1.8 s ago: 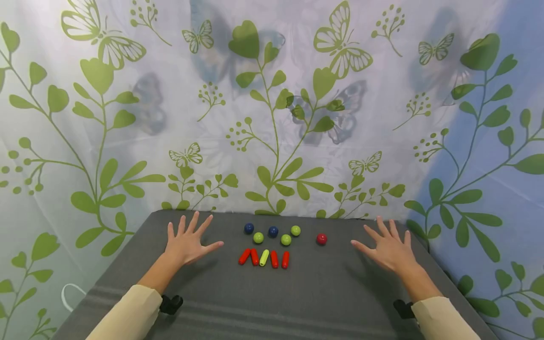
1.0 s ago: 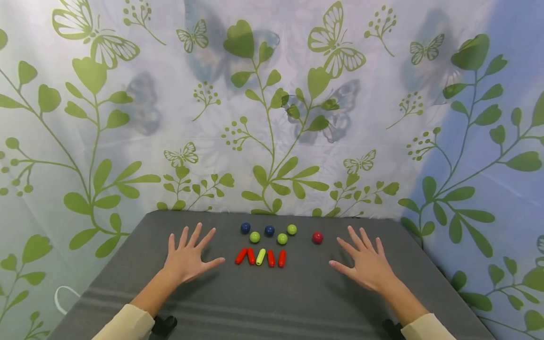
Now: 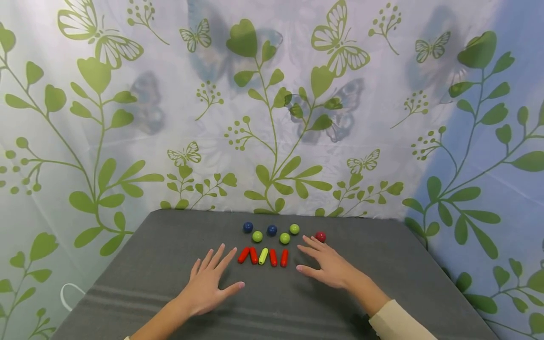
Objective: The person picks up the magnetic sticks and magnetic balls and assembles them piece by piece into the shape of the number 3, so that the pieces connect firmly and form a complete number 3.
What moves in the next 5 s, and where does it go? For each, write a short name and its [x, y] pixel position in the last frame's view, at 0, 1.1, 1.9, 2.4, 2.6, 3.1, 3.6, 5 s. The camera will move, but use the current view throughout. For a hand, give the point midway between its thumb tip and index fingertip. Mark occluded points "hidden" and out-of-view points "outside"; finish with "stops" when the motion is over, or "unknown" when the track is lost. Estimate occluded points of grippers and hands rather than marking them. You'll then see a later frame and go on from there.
red magnetic stick: [285, 258] [283, 258] [285, 260] [287, 265] [289, 269] [293, 280] [295, 294] [297, 309]
left hand: [243, 265] [252, 293] [253, 297] [255, 297] [258, 295] [267, 294] [282, 299] [296, 313]
right hand: [302, 258] [287, 257] [291, 260] [293, 267] [296, 270] [300, 284] [303, 298] [306, 312]

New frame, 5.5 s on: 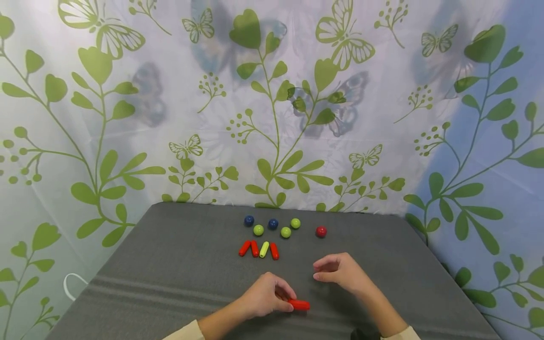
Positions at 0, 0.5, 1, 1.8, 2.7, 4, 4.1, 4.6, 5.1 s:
red magnetic ball: [321, 231] [321, 231] [321, 231] [321, 231] [323, 234] [319, 276] [320, 281] [320, 301] [320, 304]
right hand: [318, 273] [326, 244] [330, 228] [325, 230] [325, 234] [322, 279] [322, 284] [323, 304] [323, 307]

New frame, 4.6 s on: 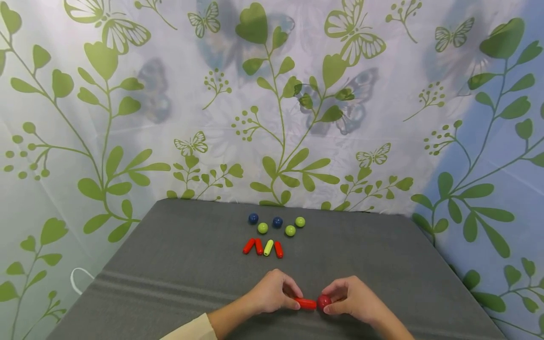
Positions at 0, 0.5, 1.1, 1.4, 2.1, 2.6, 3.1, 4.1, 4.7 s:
blue magnetic ball: [253, 218] [253, 218] [253, 218] [253, 218] [255, 218] [254, 219] [252, 220] [263, 244] [275, 270]
left hand: [304, 306] [303, 301] [267, 232] [261, 217] [261, 218] [260, 219] [257, 219] [270, 246] [281, 273]

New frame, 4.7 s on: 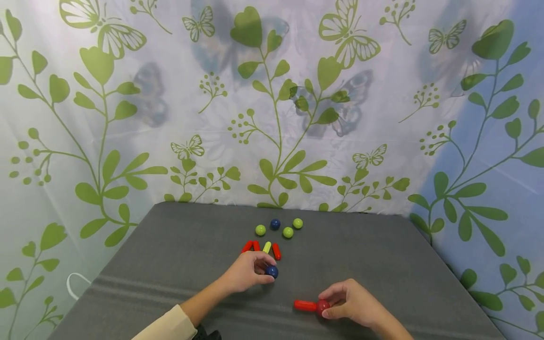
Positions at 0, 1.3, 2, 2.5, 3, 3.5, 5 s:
blue magnetic ball: [272, 272] [285, 302] [287, 299] [287, 299] [287, 299] [287, 299] hidden
left hand: [278, 275] [294, 306] [303, 308] [303, 308] [304, 307] [304, 308] [310, 308]
right hand: [325, 308] [323, 307] [320, 286] [310, 259] [294, 252] [283, 250] [280, 250]

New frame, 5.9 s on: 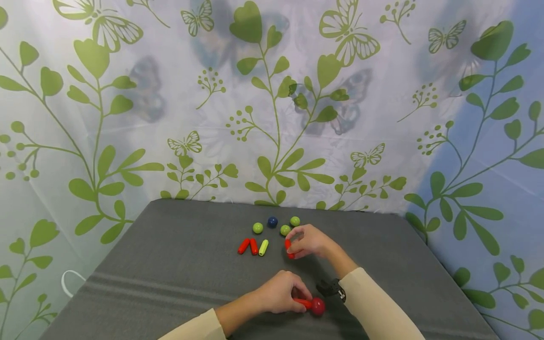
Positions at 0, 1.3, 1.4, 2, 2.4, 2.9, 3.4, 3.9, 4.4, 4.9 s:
red magnetic stick: [290, 249] [313, 275] [314, 277] [317, 285] stops
right hand: [291, 247] [316, 271] [316, 273] [319, 282] [320, 281] [322, 278] [319, 256] [310, 235] [303, 225] [300, 220]

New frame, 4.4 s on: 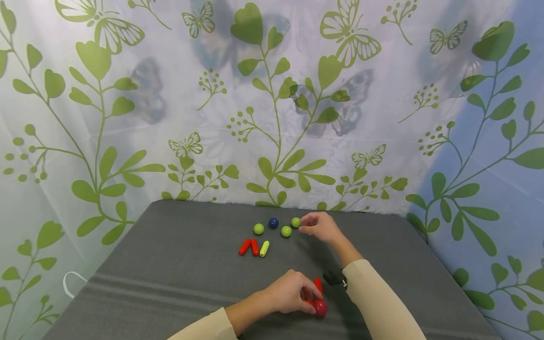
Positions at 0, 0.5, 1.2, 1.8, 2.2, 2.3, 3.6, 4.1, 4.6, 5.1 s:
green magnetic ball: [296, 222] [296, 222] [296, 222] [298, 223] [302, 226] [303, 229] [313, 258] [318, 267] [317, 271] [317, 272]
right hand: [304, 226] [301, 221] [298, 222] [301, 222] [305, 226] [306, 227] [315, 257] [320, 266] [320, 271] [320, 273]

